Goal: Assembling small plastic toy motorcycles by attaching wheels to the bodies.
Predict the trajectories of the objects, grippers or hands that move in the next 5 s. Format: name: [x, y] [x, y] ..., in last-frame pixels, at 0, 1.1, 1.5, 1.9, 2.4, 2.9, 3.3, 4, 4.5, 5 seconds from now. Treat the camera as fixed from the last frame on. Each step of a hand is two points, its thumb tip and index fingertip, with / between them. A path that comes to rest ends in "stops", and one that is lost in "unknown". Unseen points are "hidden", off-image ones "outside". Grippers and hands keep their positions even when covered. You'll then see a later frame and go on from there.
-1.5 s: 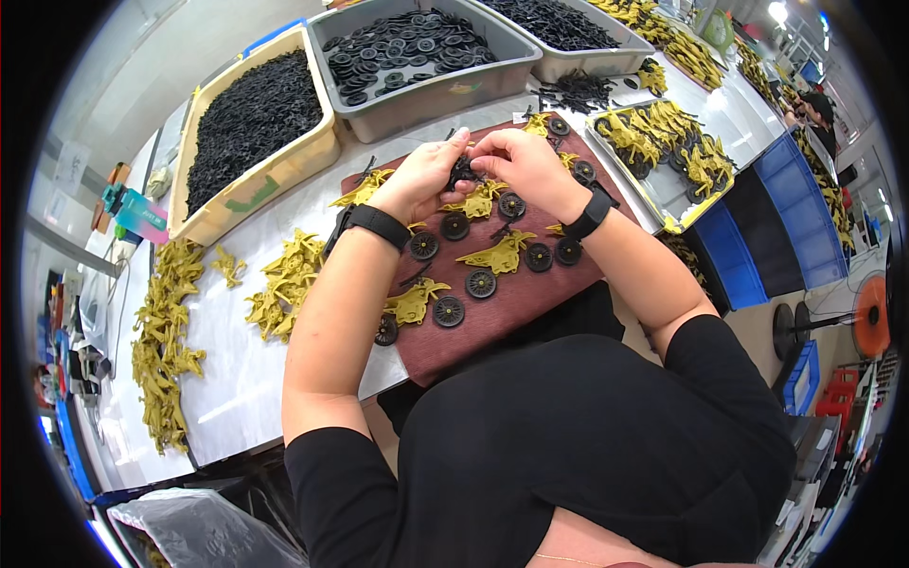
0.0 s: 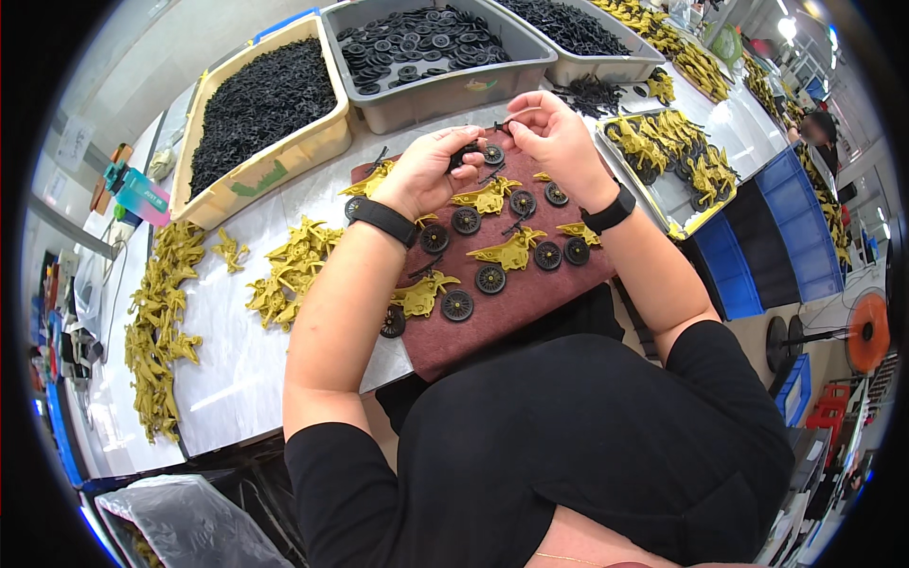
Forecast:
handful of small black parts: [463, 155] hidden hidden hidden [455, 170] [409, 191] [390, 196] hidden hidden hidden
left hand: [474, 128]/[485, 133] [477, 187]/[470, 184] [480, 179]/[478, 180] [489, 180]/[483, 174] [460, 132]/[473, 161] [413, 156]/[423, 177] [396, 164]/[405, 178] [397, 220]/[392, 215] stops
right hand: [511, 125]/[503, 114] [510, 203]/[516, 206] [516, 206]/[522, 206] [513, 205]/[520, 203] [472, 160]/[470, 150] [425, 183]/[422, 174] [425, 179]/[419, 169] [431, 228]/[424, 218] [430, 244]/[438, 238] [427, 237]/[439, 235]

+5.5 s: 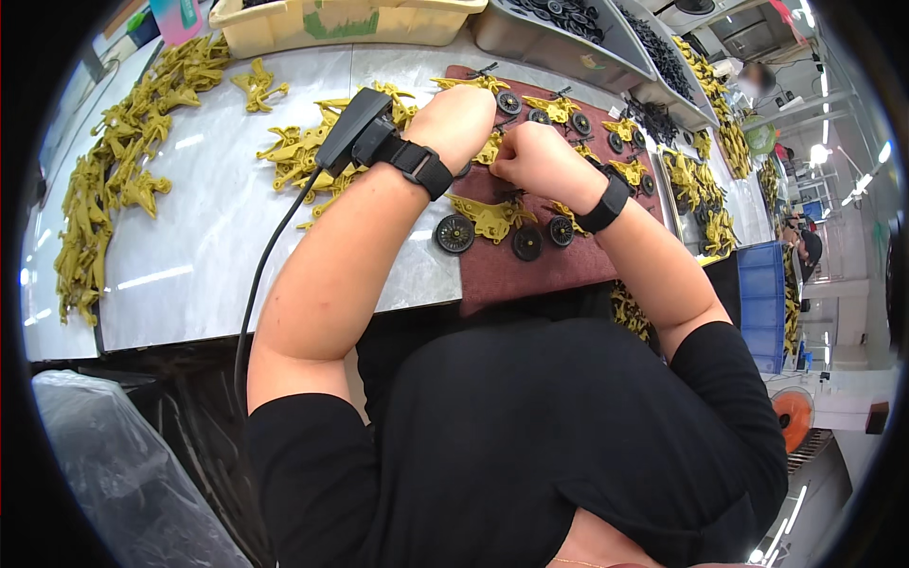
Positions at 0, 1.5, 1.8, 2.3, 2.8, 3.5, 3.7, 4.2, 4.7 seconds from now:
left hand: [476, 128]/[466, 124] [465, 210]/[456, 203] [467, 211]/[455, 208] [468, 213]/[458, 209] [469, 212]/[460, 210] [474, 213]/[466, 209] [479, 204]/[467, 200] [536, 175]/[530, 202] [571, 193]/[557, 189]
right hand: [499, 165]/[507, 164] [518, 236]/[516, 223] [508, 254]/[510, 240] [513, 255]/[521, 256] [504, 255]/[513, 255] [506, 250]/[515, 252] [502, 249]/[515, 249] [530, 230]/[541, 212] [621, 233]/[620, 229]

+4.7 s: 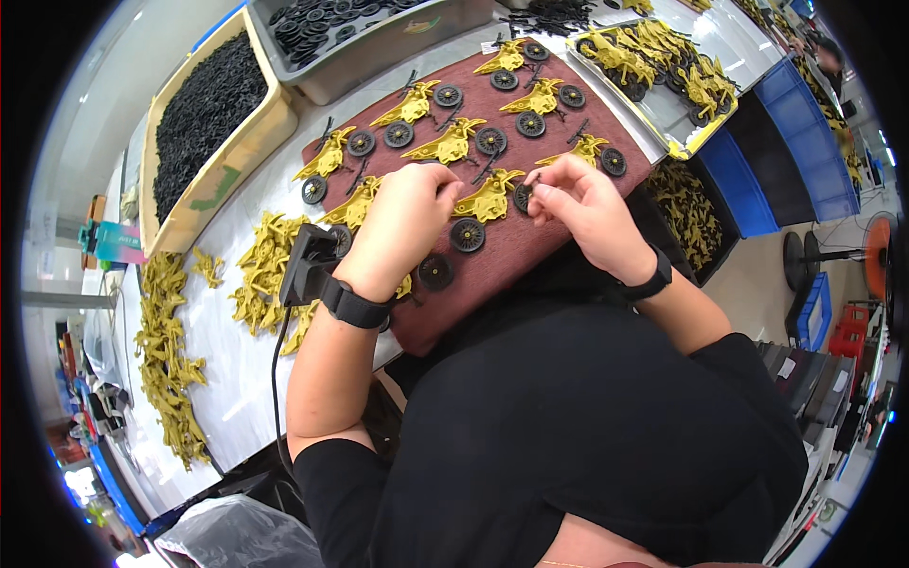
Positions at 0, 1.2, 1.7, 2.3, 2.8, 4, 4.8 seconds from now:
small black kickstand: [534, 183] [512, 218] hidden hidden hidden [521, 213] hidden
left hand: [459, 185]/[452, 186] [475, 197]/[465, 197] [477, 193]/[467, 197] [480, 192]/[474, 194] [475, 191]/[478, 192] unknown
right hand: [536, 192]/[535, 187] [523, 222]/[524, 214] [520, 224]/[525, 221] [527, 222]/[527, 216] [526, 212]/[535, 206] [532, 219]/[535, 211] [521, 214]/[533, 212]

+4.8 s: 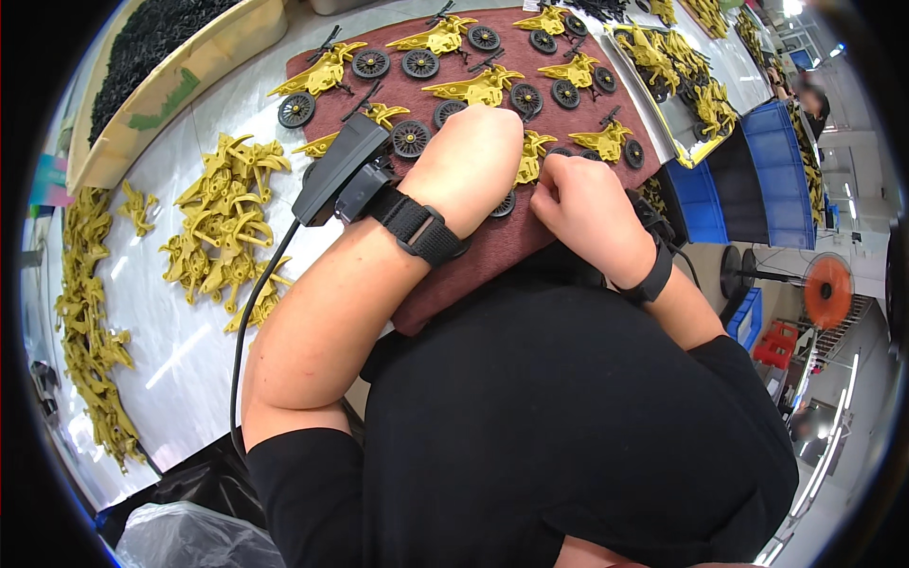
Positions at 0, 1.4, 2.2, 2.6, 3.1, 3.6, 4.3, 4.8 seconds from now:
handful of small black parts: hidden [523, 152] [546, 136] hidden hidden hidden hidden hidden
small black kickstand: hidden hidden [625, 147] [618, 157] [610, 167] hidden hidden [620, 167]
left hand: [494, 150]/[494, 149] [551, 181]/[547, 114] [578, 151]/[568, 137] [572, 137]/[559, 136] [570, 138]/[561, 135] [575, 136]/[565, 138] [573, 92]/[550, 87] unknown
right hand: [541, 185]/[554, 185] [566, 161]/[556, 133] [635, 149]/[621, 140] [627, 166]/[627, 160] [609, 176]/[614, 175] [612, 169]/[612, 170] [621, 171]/[628, 163] [631, 172]/[629, 163]

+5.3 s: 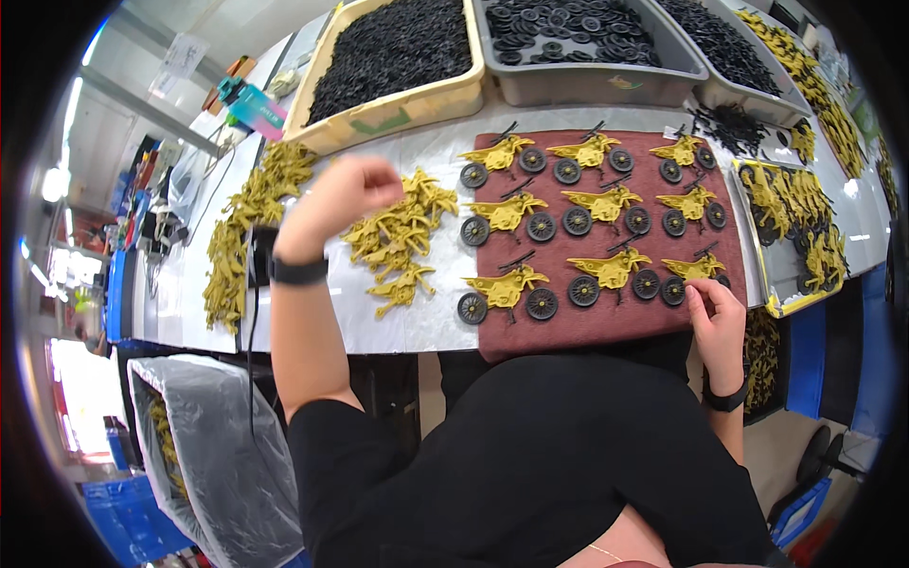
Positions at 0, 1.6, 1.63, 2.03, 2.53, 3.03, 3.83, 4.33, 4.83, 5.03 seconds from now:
yellow toy motorcycle: [504, 290] [504, 290] [504, 290] [511, 290] [516, 292] [516, 309] [530, 281] [540, 264] [542, 262] [538, 277]
yellow motorcycle body half: hidden [510, 287] [511, 287] [513, 286] [517, 286] [517, 303] [534, 273] [539, 258] [539, 257] [538, 270]
small black kickstand: [511, 315] [511, 315] [511, 315] [512, 318] hidden hidden [536, 311] [552, 297] [552, 305] [523, 312]
left hand: [398, 197]/[394, 193] [488, 311]/[494, 281] [488, 311]/[494, 281] [496, 314]/[499, 280] [488, 320]/[498, 286] [509, 329]/[508, 297] [507, 314]/[514, 276] [517, 308]/[534, 266] [513, 313]/[530, 276] [507, 308]/[517, 276]
right hand: [691, 290]/[690, 285] [538, 299]/[538, 269] [537, 300]/[537, 270] [532, 296]/[537, 272] [535, 324]/[519, 260] [524, 334]/[522, 290] [560, 303]/[590, 249] [551, 305]/[572, 316] [545, 317]/[559, 309] [558, 355]/[596, 314]

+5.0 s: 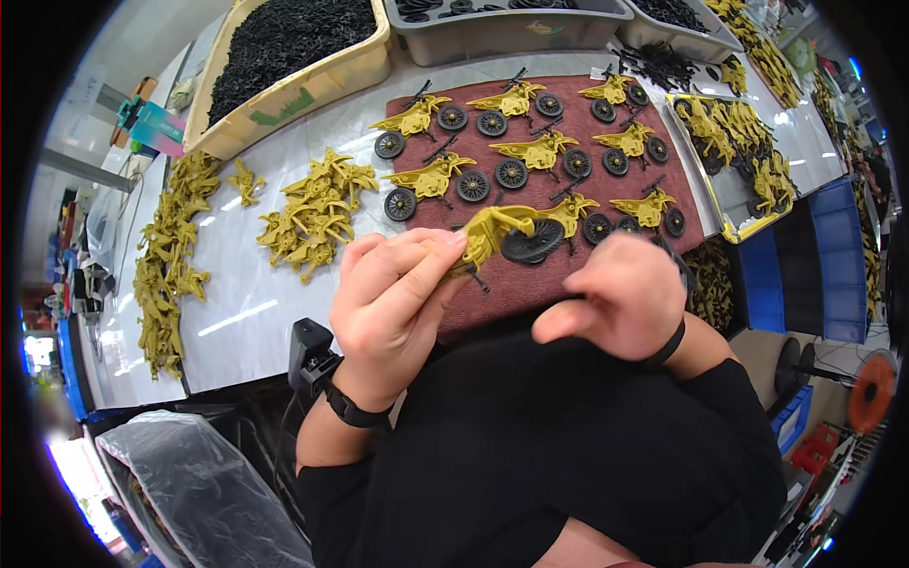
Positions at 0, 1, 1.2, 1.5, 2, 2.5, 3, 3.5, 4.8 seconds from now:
yellow toy motorcycle: [491, 236] [472, 256] [475, 267] [460, 266] [457, 272] [463, 278] [460, 291] [425, 251] [431, 255]
yellow motorcycle body half: [486, 230] [474, 245] [477, 259] [461, 269] [457, 276] [460, 276] [459, 289] [424, 248] [430, 252]
small black kickstand: [479, 281] [480, 305] [484, 315] [483, 316] [482, 316] [481, 317] [477, 328] [438, 279] [447, 279]
left hand: [457, 281]/[463, 240] [459, 295]/[476, 272] [458, 297]/[473, 277] [461, 318]/[398, 220] [438, 283]/[428, 255] [446, 321]/[421, 272] [431, 309]/[421, 298] [408, 294]/[406, 287] [295, 284]/[283, 252]
right hand: [529, 322]/[566, 268] [533, 229]/[514, 187] [508, 254]/[479, 235] [497, 273]/[478, 226] [483, 278]/[473, 248] [492, 236]/[477, 258] [483, 250]/[475, 277] [503, 254]/[498, 223] [549, 242]/[539, 228]

